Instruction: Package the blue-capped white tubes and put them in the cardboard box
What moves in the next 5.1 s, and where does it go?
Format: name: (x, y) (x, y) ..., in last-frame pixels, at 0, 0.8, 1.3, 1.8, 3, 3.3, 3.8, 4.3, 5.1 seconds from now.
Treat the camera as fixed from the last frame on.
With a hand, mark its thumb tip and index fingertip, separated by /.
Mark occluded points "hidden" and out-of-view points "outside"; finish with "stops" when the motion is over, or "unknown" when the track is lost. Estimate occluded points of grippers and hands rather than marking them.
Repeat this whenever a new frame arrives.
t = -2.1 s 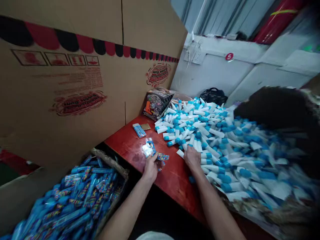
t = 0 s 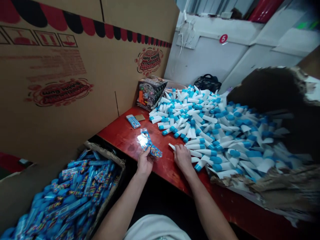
white tube with blue cap: (174, 148) (185, 162) (189, 167) (187, 169) (184, 163) (185, 156) (177, 166) (181, 159) (175, 163)
blue printed plastic sleeve: (155, 153) (164, 158) (168, 160) (167, 160) (159, 149) (165, 161) (170, 167) (175, 171) (164, 166)
left hand: (151, 146)/(150, 147) (162, 151)/(162, 154) (165, 155)/(163, 155) (164, 155)/(164, 155) (163, 156)/(163, 153) (167, 167)/(169, 166) (175, 177)/(176, 178) (178, 192)/(181, 191) (165, 160)/(163, 158)
right hand: (175, 150)/(173, 147) (182, 164)/(188, 157) (186, 169)/(192, 165) (186, 171)/(191, 167) (186, 165)/(185, 164) (186, 159)/(189, 153) (180, 156)/(177, 157) (183, 154)/(183, 159) (171, 167)/(170, 170)

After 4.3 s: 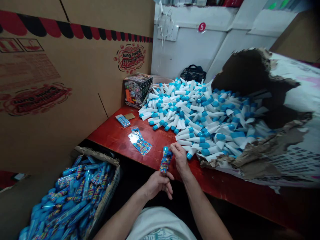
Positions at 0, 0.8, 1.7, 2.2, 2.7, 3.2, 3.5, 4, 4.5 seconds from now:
white tube with blue cap: (169, 151) (164, 155) (174, 156) (172, 171) (172, 168) (173, 168) (172, 166) (178, 157) (170, 147)
blue printed plastic sleeve: (165, 162) (153, 159) (146, 166) (154, 160) (154, 158) (157, 158) (156, 151) (156, 154) (158, 157)
left hand: (170, 181)/(173, 180) (153, 153)/(151, 152) (146, 160)/(144, 159) (152, 154)/(150, 154) (153, 153)/(151, 154) (151, 153)/(152, 153) (158, 154)/(159, 153) (157, 156)/(157, 157) (162, 161)/(164, 163)
right hand: (171, 145)/(171, 150) (160, 159)/(161, 162) (170, 158)/(170, 153) (167, 174)/(167, 167) (169, 171)/(170, 161) (169, 170)/(170, 162) (168, 167)/(169, 158) (176, 155)/(175, 154) (167, 157)/(166, 155)

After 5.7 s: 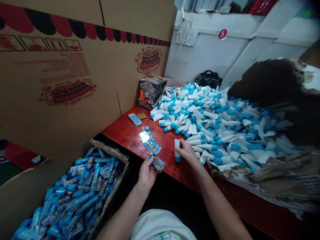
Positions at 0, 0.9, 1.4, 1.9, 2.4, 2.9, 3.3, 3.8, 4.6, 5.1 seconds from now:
white tube with blue cap: (178, 150) (181, 169) (173, 167) (166, 163) (161, 162) (141, 158) (104, 167) hidden hidden hidden
blue printed plastic sleeve: (158, 163) (161, 162) (158, 158) (160, 157) (161, 162) (143, 159) (104, 167) hidden hidden hidden
blue printed plastic sleeve: hidden hidden hidden hidden hidden hidden hidden (153, 145) (156, 146) (162, 149)
blue printed plastic sleeve: hidden hidden hidden hidden hidden hidden hidden (148, 152) (148, 152) (155, 154)
left hand: (154, 156)/(155, 157) (157, 158)/(159, 159) (162, 155)/(166, 154) (160, 153)/(163, 151) (162, 158)/(163, 158) (146, 159)/(146, 158) (106, 164)/(110, 166) (134, 165)/(133, 161) (146, 161)/(144, 160) (154, 159)/(154, 152)
right hand: (176, 148)/(176, 146) (182, 172)/(185, 167) (176, 172)/(175, 168) (168, 171)/(165, 172) (163, 169)/(168, 176) (149, 166)/(149, 170) (152, 149)/(155, 147) (157, 147)/(157, 149) (152, 155)/(154, 153) (163, 154)/(164, 151)

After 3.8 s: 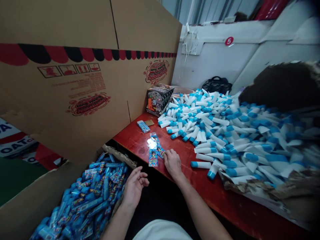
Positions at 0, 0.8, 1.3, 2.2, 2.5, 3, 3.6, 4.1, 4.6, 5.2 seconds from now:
white tube with blue cap: (201, 165) (201, 165) (201, 165) (201, 165) (201, 165) (201, 165) (201, 165) (200, 164) (183, 174) (182, 177)
blue printed plastic sleeve: (161, 152) (163, 153) (169, 156) (186, 171) (186, 173) (186, 169) (181, 170) (172, 168) (167, 164) (170, 165)
blue printed plastic sleeve: (153, 157) (153, 157) (163, 162) (178, 166) (182, 168) (172, 156) stops
left hand: (142, 171)/(141, 167) (153, 168)/(152, 167) (161, 166)/(161, 158) (180, 185)/(186, 176) (176, 178)/(181, 166) (182, 166)/(188, 174) (183, 166)/(182, 165) (172, 158)/(172, 163) (164, 154)/(165, 154) (165, 154)/(167, 153)
right hand: (165, 153)/(165, 155) (160, 161)/(162, 160) (170, 161)/(172, 158) (186, 185)/(186, 173) (185, 187)/(182, 182) (189, 180)/(182, 175) (186, 173)/(185, 177) (198, 166)/(196, 160) (183, 177)/(180, 167) (182, 179)/(178, 164)

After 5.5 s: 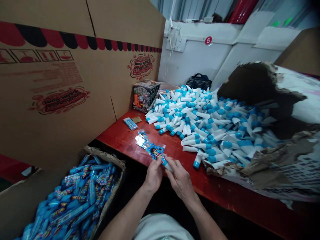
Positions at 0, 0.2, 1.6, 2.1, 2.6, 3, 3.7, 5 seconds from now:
white tube with blue cap: (169, 166) (169, 166) (157, 165) (132, 157) hidden hidden hidden hidden
blue printed plastic sleeve: (157, 154) (155, 152) (157, 165) (133, 159) hidden hidden hidden hidden
white tube with blue cap: (198, 160) (198, 160) (198, 160) (198, 160) (198, 160) (198, 160) (198, 160) (174, 169)
blue printed plastic sleeve: (161, 149) (161, 149) (161, 149) (161, 149) (158, 160) (167, 171) (175, 172) (162, 161)
left hand: (159, 155)/(165, 155) (160, 154)/(163, 154) (158, 159)/(159, 161) (139, 160)/(137, 157) unknown
right hand: (169, 169)/(165, 156) (169, 169)/(168, 157) (162, 172)/(163, 178) (160, 162)/(158, 163) (161, 172)/(158, 164) (173, 180)/(167, 176) (174, 172)/(173, 179) (175, 172)/(169, 160)

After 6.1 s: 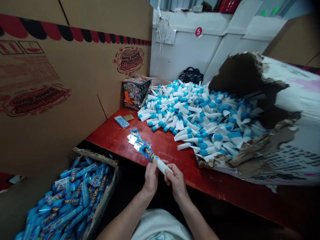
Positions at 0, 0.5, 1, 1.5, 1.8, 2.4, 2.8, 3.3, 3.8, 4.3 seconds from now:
white tube with blue cap: (163, 167) (157, 167) (150, 162) (103, 165) (80, 174) hidden hidden hidden hidden hidden
blue printed plastic sleeve: (151, 155) (152, 159) (149, 162) (103, 166) (80, 174) hidden hidden hidden hidden hidden
blue printed plastic sleeve: hidden hidden (144, 146) (144, 146) (141, 145) (140, 144) (140, 145) (148, 151) (157, 153) (156, 152)
left hand: (157, 161)/(162, 164) (150, 153)/(152, 153) (151, 158)/(151, 157) (111, 166)/(109, 162) (87, 173)/(79, 171) (130, 164)/(130, 159) (132, 168)/(131, 162) (153, 154)/(155, 156) (163, 153)/(162, 156) (156, 148)/(158, 153)
right hand: (165, 168)/(164, 170) (162, 173)/(160, 171) (153, 168)/(157, 174) (142, 151)/(143, 150) (145, 146)/(146, 147) (143, 147)/(145, 146) (146, 145)/(146, 147) (156, 155)/(154, 156) (164, 154)/(167, 161) (179, 149)/(176, 148)

